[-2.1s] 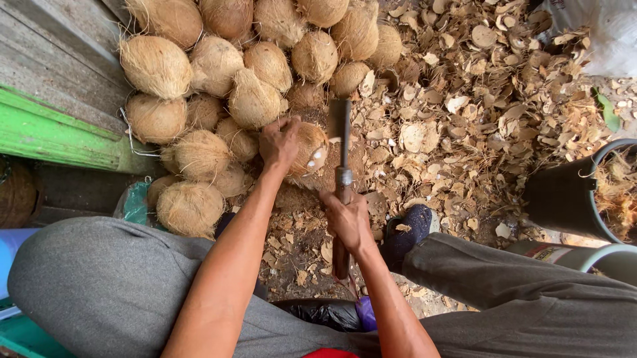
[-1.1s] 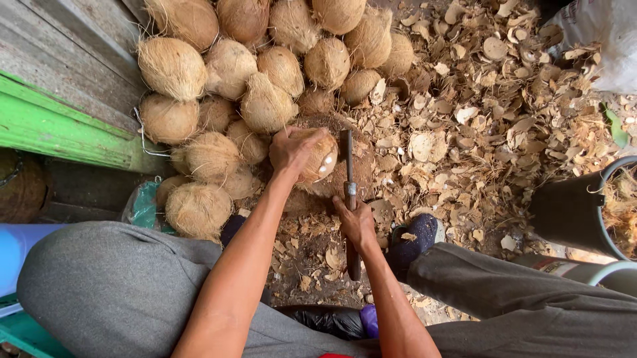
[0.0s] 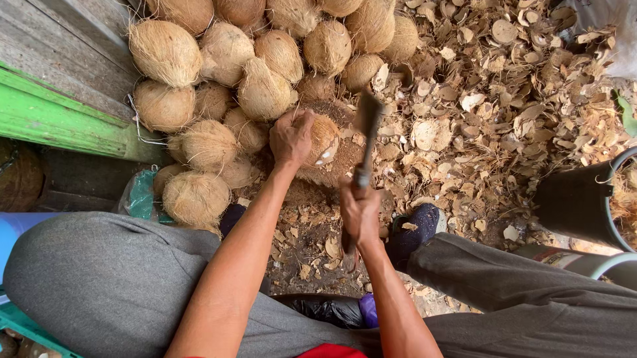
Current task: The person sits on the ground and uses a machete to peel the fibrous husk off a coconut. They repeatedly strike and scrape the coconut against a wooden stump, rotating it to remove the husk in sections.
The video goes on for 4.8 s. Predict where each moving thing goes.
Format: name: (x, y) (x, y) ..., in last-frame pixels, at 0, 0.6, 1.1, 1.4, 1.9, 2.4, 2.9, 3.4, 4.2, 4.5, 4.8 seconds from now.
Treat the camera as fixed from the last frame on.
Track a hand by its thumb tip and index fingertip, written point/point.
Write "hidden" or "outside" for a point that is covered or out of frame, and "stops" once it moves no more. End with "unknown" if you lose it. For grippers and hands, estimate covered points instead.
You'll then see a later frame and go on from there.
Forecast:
machete with wooden handle: (361, 177) (356, 159) (362, 172) (353, 173) (371, 170) (394, 165) (353, 179) (356, 180) (351, 170) (396, 162) (389, 162)
left hand: (310, 112)/(305, 117) (314, 115)/(304, 122) (323, 117)/(298, 122) (318, 118)/(303, 120) (312, 111)/(300, 112) (312, 112)/(302, 114) (315, 113)/(304, 114) (314, 112)/(301, 113) (313, 122)/(298, 111) (310, 112)/(304, 116) (311, 113)/(302, 117)
right hand: (345, 176)/(349, 197) (351, 176)/(345, 193) (345, 179)/(349, 200) (339, 188)/(341, 206) (352, 183)/(358, 204) (351, 180)/(352, 199) (343, 183)/(347, 203) (340, 184)/(350, 204) (342, 189)/(346, 200) (363, 176)/(363, 194) (358, 181)/(359, 201)

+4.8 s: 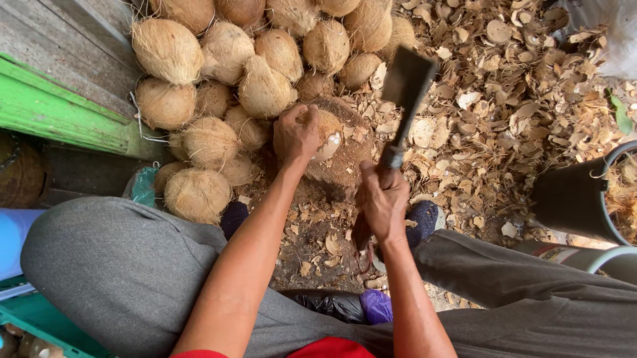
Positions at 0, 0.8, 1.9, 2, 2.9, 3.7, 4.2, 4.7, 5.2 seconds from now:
machete with wooden handle: (392, 155) (374, 154) (353, 166) (357, 168) (368, 164) (362, 162) (354, 171) (355, 170) (345, 175)
left hand: (314, 108)/(305, 113) (313, 113)/(301, 115) (312, 113)/(305, 108) (311, 112)/(304, 110) (311, 118)/(302, 114) (315, 113)/(302, 111) (314, 110)/(305, 120) (314, 112)/(299, 111) (297, 114)/(295, 119)
right hand: (361, 174)/(363, 194) (349, 175)/(354, 196) (340, 180)/(346, 197) (343, 179)/(349, 196) (345, 176)/(355, 199) (345, 174)/(352, 194) (338, 186)/(340, 200) (338, 186)/(344, 201) (330, 188)/(334, 200)

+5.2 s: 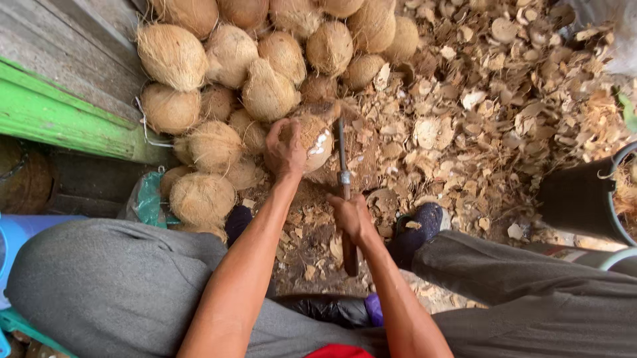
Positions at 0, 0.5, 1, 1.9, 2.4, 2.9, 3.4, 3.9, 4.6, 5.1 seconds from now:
machete with wooden handle: (344, 179) (345, 168) (355, 174) (394, 158) (385, 166) (358, 170) (350, 172) (375, 157) (342, 181) (354, 173)
partly peeled coconut: (307, 142) (306, 136) (315, 140) (320, 135) (316, 137) (316, 138) (312, 131) (308, 136) (304, 146) (309, 140)
left hand: (296, 118)/(294, 122) (294, 116)/(289, 121) (305, 116)/(294, 120) (311, 108)/(307, 117) (313, 105)/(304, 110) (313, 108)/(303, 111) (314, 114)/(298, 118) (311, 117)/(297, 112) stops
right hand: (329, 192)/(333, 205) (331, 183)/(338, 197) (340, 188)/(348, 201) (366, 174)/(369, 188) (360, 173)/(363, 193) (345, 177)/(350, 197) (336, 190)/(345, 210) (349, 173)/(355, 195) (334, 188)/(341, 202) (338, 179)/(343, 196)

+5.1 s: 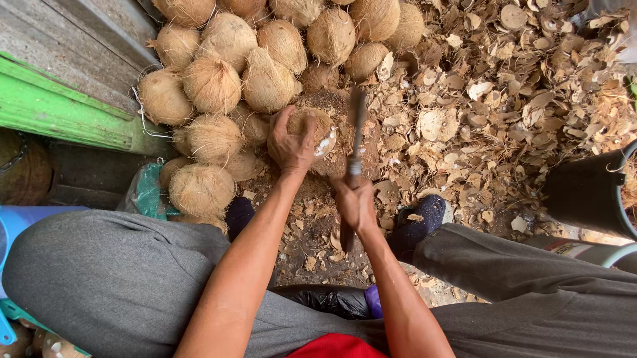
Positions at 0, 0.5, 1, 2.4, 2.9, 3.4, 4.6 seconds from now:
machete with wooden handle: (354, 167) (345, 172) (370, 166) (348, 169) (356, 161) (344, 159) (346, 168)
left hand: (309, 114)/(293, 107) (300, 102)/(293, 106) (306, 101)/(303, 113) (324, 108)/(302, 103) (310, 111)/(292, 100) (308, 107)/(293, 98) (309, 114)/(291, 105)
right hand: (338, 174)/(343, 191) (331, 186)/(337, 197) (343, 173)/(349, 190) (328, 185)/(334, 197) (344, 172)/(347, 186) (333, 171)/(343, 192) (334, 182)/(338, 193)

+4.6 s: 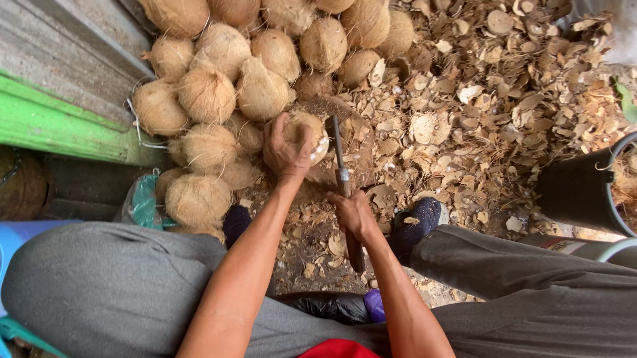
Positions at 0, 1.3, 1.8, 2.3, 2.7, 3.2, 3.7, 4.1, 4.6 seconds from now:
machete with wooden handle: (342, 176) (413, 163) (379, 172) (343, 172) (346, 176) (349, 174) (344, 179) (362, 163) (383, 163)
left hand: (304, 125)/(286, 116) (311, 114)/(304, 121) (305, 109)/(305, 125) (306, 109)/(305, 124) (304, 109)/(305, 124) (305, 112)/(304, 128) (305, 113)/(302, 128) (306, 115)/(300, 120) (301, 117)/(301, 126)
right hand: (331, 190)/(335, 201) (389, 178)/(392, 199) (348, 184)/(352, 208) (334, 183)/(344, 204) (337, 186)/(343, 205) (331, 187)/(342, 209) (331, 197)/(337, 215) (352, 184)/(352, 196) (344, 187)/(348, 203)

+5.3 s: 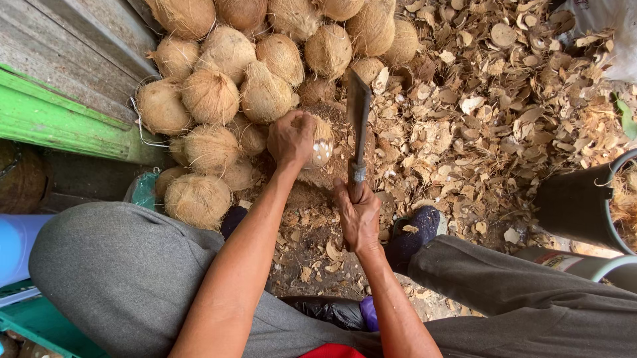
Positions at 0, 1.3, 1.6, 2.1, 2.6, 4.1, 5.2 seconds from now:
machete with wooden handle: (357, 172) (355, 167) (346, 178) (347, 169) (350, 179) (354, 167) (339, 173)
left hand: (307, 115)/(304, 123) (303, 115)/(301, 116) (307, 112)/(304, 118) (306, 109)/(300, 116) (315, 112)/(306, 117) (301, 125)/(293, 119) (311, 125)/(289, 117)

